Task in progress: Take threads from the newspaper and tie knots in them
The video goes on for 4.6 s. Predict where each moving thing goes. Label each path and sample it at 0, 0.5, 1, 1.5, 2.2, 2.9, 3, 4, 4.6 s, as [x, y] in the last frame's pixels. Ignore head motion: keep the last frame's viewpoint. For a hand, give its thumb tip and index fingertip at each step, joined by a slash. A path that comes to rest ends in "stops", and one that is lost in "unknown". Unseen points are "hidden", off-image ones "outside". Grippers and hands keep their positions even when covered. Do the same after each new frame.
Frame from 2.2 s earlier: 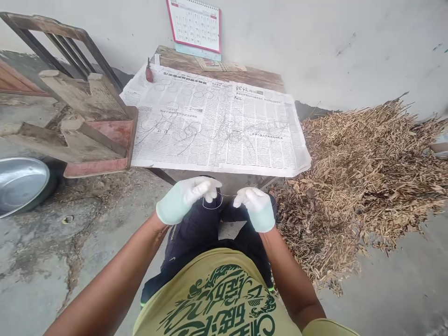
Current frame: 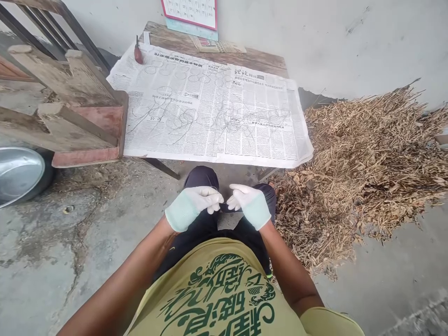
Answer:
thin gray wire thread: [223, 203] [224, 198] [221, 191] [224, 192] [217, 189] [214, 185] [211, 182] [216, 186] [217, 187]
left hand: [223, 195]/[220, 203] [224, 192]/[222, 198] [223, 183]/[223, 191] [217, 186]/[225, 185] [226, 192]/[228, 194] [224, 193]/[222, 197] [221, 190]/[218, 195] [221, 194]/[222, 201] [219, 191]/[220, 200]
right hand: [233, 190]/[227, 186] [233, 185]/[228, 182] [238, 183]/[231, 186] [241, 181]/[235, 184] [238, 184]/[232, 185] [235, 184]/[232, 182] [239, 183]/[235, 182] [235, 187]/[232, 183] [238, 196]/[226, 203]

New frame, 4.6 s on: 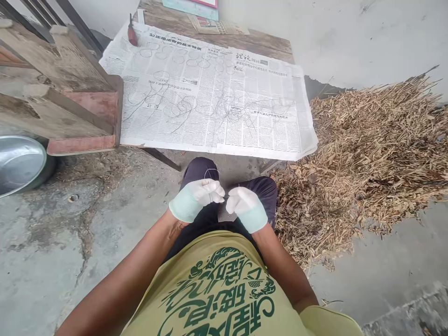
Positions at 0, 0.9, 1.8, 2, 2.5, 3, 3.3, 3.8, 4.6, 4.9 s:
thin gray wire thread: [218, 178] [226, 172] [226, 198] [226, 197] [228, 190] [228, 193] [228, 191] [228, 191] [230, 193] [229, 197]
left hand: [220, 183]/[220, 192] [227, 185]/[228, 187] [221, 194]/[218, 202] [221, 190]/[220, 197] [218, 204]/[224, 202] [221, 202]/[223, 201] [222, 198]/[224, 192] [224, 199]/[224, 192] [229, 202]/[225, 199] [217, 196]/[216, 184]
right hand: [238, 188]/[227, 195] [236, 184]/[229, 192] [236, 189]/[229, 190] [236, 188]/[229, 189] [238, 181]/[232, 182] [235, 182]/[229, 185] [236, 182]/[229, 186] [234, 182]/[227, 188] [236, 182]/[229, 186] [239, 183]/[233, 186]

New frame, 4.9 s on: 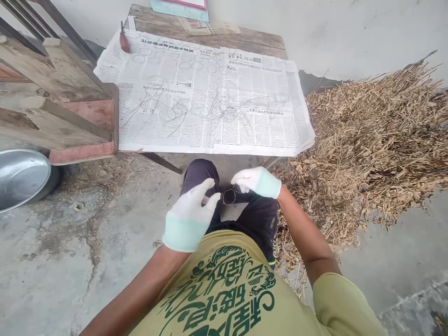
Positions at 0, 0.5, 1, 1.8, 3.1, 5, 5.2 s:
thin gray wire thread: [229, 196] [230, 203] [231, 206] [223, 176] hidden hidden hidden
left hand: [217, 196]/[216, 184] [229, 201]/[230, 201] [229, 203]/[229, 205] [221, 189]/[221, 186] [204, 179]/[209, 180] unknown
right hand: [238, 181]/[232, 185] [237, 188]/[232, 196] [235, 190]/[229, 194] [225, 193]/[226, 200] unknown

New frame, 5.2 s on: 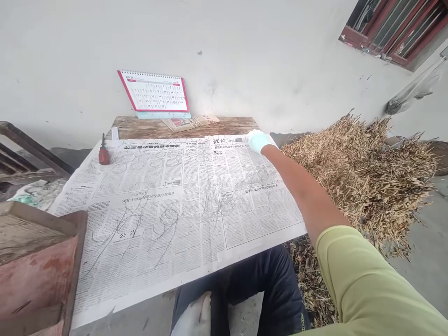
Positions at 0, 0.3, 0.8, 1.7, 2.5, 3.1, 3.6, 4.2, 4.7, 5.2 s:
thin gray wire thread: hidden [253, 150] [262, 238] [254, 289] [249, 297] [260, 313] [256, 325] outside outside outside
left hand: [205, 300]/[208, 295] [207, 299]/[212, 293] [227, 301]/[232, 279] [247, 286]/[245, 307] [246, 297]/[245, 281] [253, 314]/[252, 329] [245, 309]/[246, 318] [247, 333]/[246, 334] outside outside

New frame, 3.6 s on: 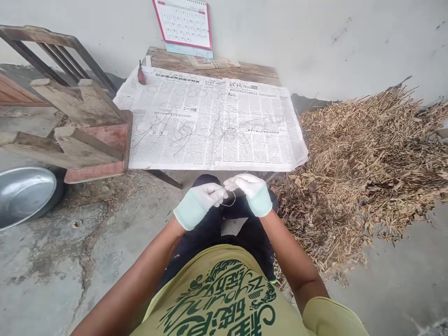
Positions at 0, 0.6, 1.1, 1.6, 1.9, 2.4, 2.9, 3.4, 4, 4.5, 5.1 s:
thin gray wire thread: [229, 198] [221, 209] [216, 227] [217, 223] [221, 216] [220, 233] [218, 232] [225, 201] [214, 193] [218, 197] [212, 193]
left hand: [225, 191]/[225, 199] [222, 200]/[223, 205] [217, 223]/[211, 232] [203, 219]/[198, 224] [218, 218]/[218, 219] [219, 226]/[216, 231] [220, 227]/[212, 233] [214, 189]/[221, 193] [219, 190]/[222, 193] [226, 198]/[224, 207] [219, 191]/[219, 202]
right hand: [234, 180]/[228, 182] [237, 186]/[233, 190] [238, 203]/[235, 211] [255, 182]/[241, 192] [239, 200]/[229, 200] [226, 208]/[222, 213] [229, 203]/[222, 199] [243, 188]/[236, 188] [234, 192]/[227, 196] [233, 197]/[231, 203] [237, 192]/[230, 203]

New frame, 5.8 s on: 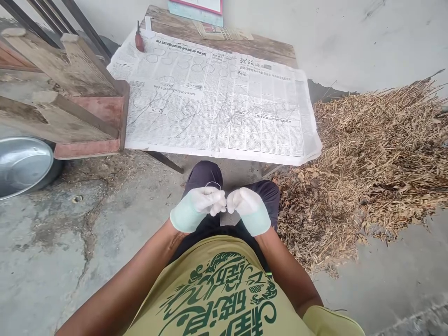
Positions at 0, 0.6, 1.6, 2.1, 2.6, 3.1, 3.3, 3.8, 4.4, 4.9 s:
thin gray wire thread: [218, 189] [221, 187] [229, 185] [226, 195] [220, 196] [220, 196] [221, 194] [226, 198] [231, 195] [232, 198]
left hand: [226, 191]/[223, 205] [229, 189]/[226, 201] [229, 190]/[232, 190] [220, 181]/[227, 185] [213, 179]/[220, 184] [215, 177]/[221, 182] [216, 177]/[223, 180] [220, 193]/[227, 186] [228, 203]/[226, 207] [226, 202]/[235, 194]
right hand: [242, 189]/[236, 206] [238, 191]/[230, 186] [242, 189]/[236, 183] [236, 193]/[227, 190] [232, 192]/[226, 188] [234, 194]/[225, 197] [236, 192]/[227, 194] [245, 188]/[236, 189] [248, 184]/[236, 187] [243, 187]/[234, 191]

